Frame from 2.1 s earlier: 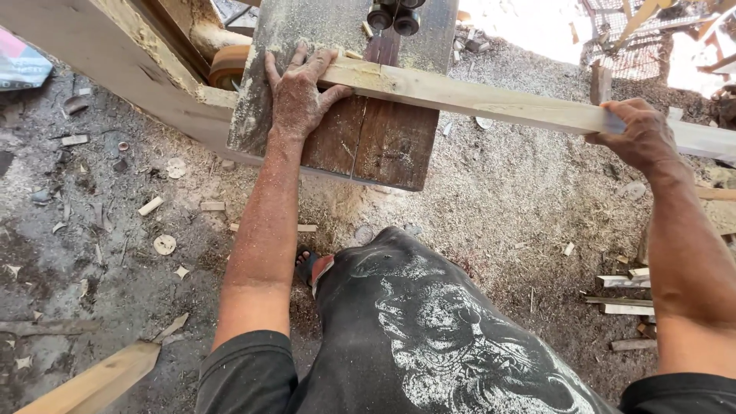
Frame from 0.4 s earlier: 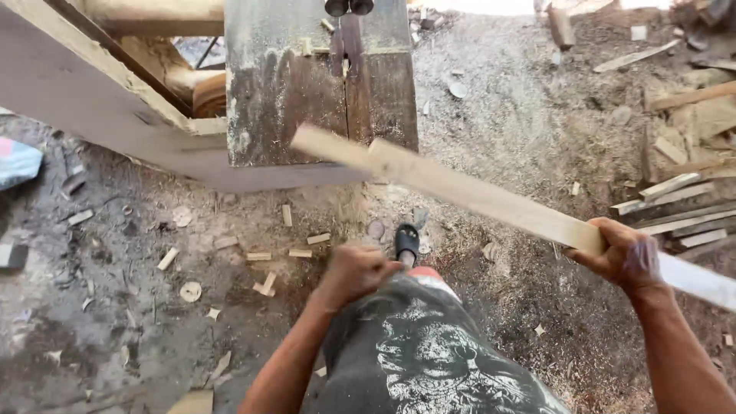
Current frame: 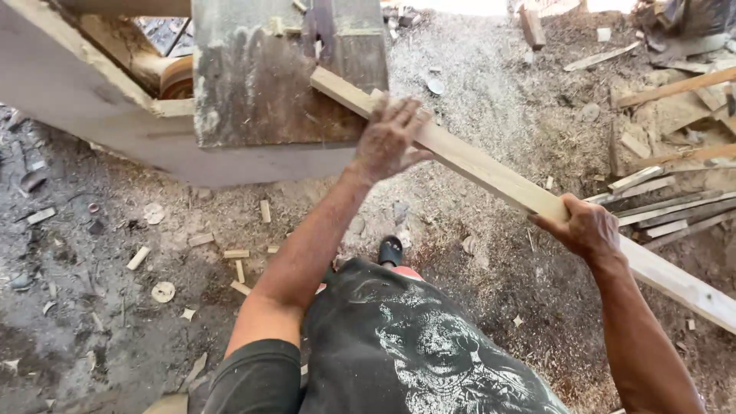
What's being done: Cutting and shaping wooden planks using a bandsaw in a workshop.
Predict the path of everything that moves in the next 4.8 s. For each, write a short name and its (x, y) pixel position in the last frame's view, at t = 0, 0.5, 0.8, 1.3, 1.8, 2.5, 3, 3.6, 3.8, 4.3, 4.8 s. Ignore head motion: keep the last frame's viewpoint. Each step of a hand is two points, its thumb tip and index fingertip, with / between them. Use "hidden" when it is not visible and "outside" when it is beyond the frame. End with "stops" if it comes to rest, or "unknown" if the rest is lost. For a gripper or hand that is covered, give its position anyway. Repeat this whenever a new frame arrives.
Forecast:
long pale wooden plank with notched ends: (538, 201) (555, 134) (555, 126) (552, 133) (546, 154) (532, 170) (511, 189) (471, 266) (392, 248) outside outside
left hand: (437, 153)/(428, 112) (439, 112)/(427, 67) (438, 109)/(427, 61) (440, 111)/(429, 65) (435, 120)/(428, 73) (426, 123)/(426, 78) (420, 120)/(424, 74) (418, 266)/(410, 230) (417, 251)/(412, 240) outside outside
right hand: (535, 217)/(562, 216) (552, 154)/(579, 149) (550, 147)/(578, 143) (550, 154)/(577, 149) (541, 176)/(567, 174) (523, 191)/(553, 194) (504, 208)/(535, 217) (478, 288)/(500, 267) (438, 266)/(443, 235) (417, 268)/(386, 259) outside

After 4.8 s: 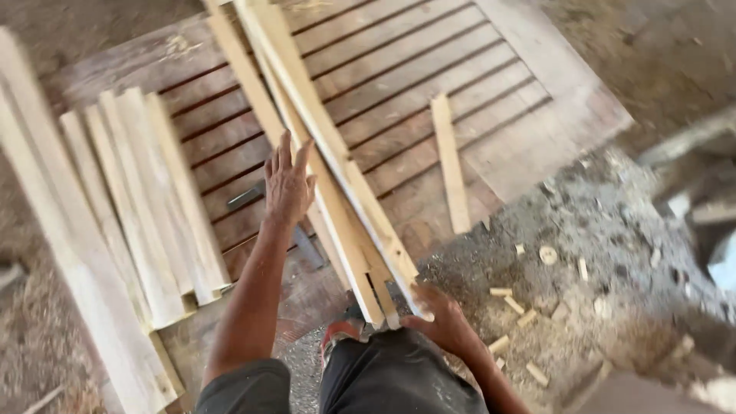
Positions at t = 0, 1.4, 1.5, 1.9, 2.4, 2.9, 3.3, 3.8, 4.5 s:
long pale wooden plank with notched ends: (328, 144) (328, 168) (328, 168) (328, 168) (328, 168) (328, 168) hidden hidden hidden
long pale wooden plank with square ends: (63, 253) (104, 254) (106, 244) (191, 275) (251, 362) (455, 325) outside outside outside
left hand: (312, 181)/(309, 145) outside outside outside (135, 363)/(171, 341) outside outside outside outside
right hand: (408, 320)/(422, 286) (303, 387)/(307, 386) (227, 391)/(233, 387) (207, 413)/(230, 394) outside outside outside outside outside

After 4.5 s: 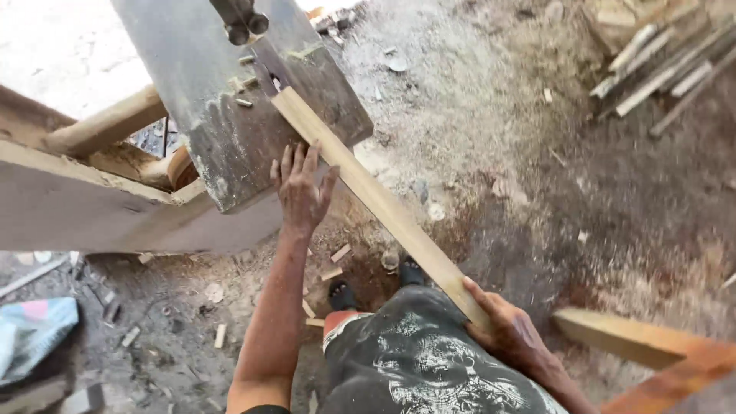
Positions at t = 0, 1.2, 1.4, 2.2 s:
long pale wooden plank with square ends: (423, 250) (379, 256) stops
left hand: (335, 169)/(314, 144) (307, 159)/(292, 129) stops
right hand: (466, 329)/(468, 280) (408, 340)/(421, 291) (408, 340)/(421, 290) (409, 335)/(419, 286)

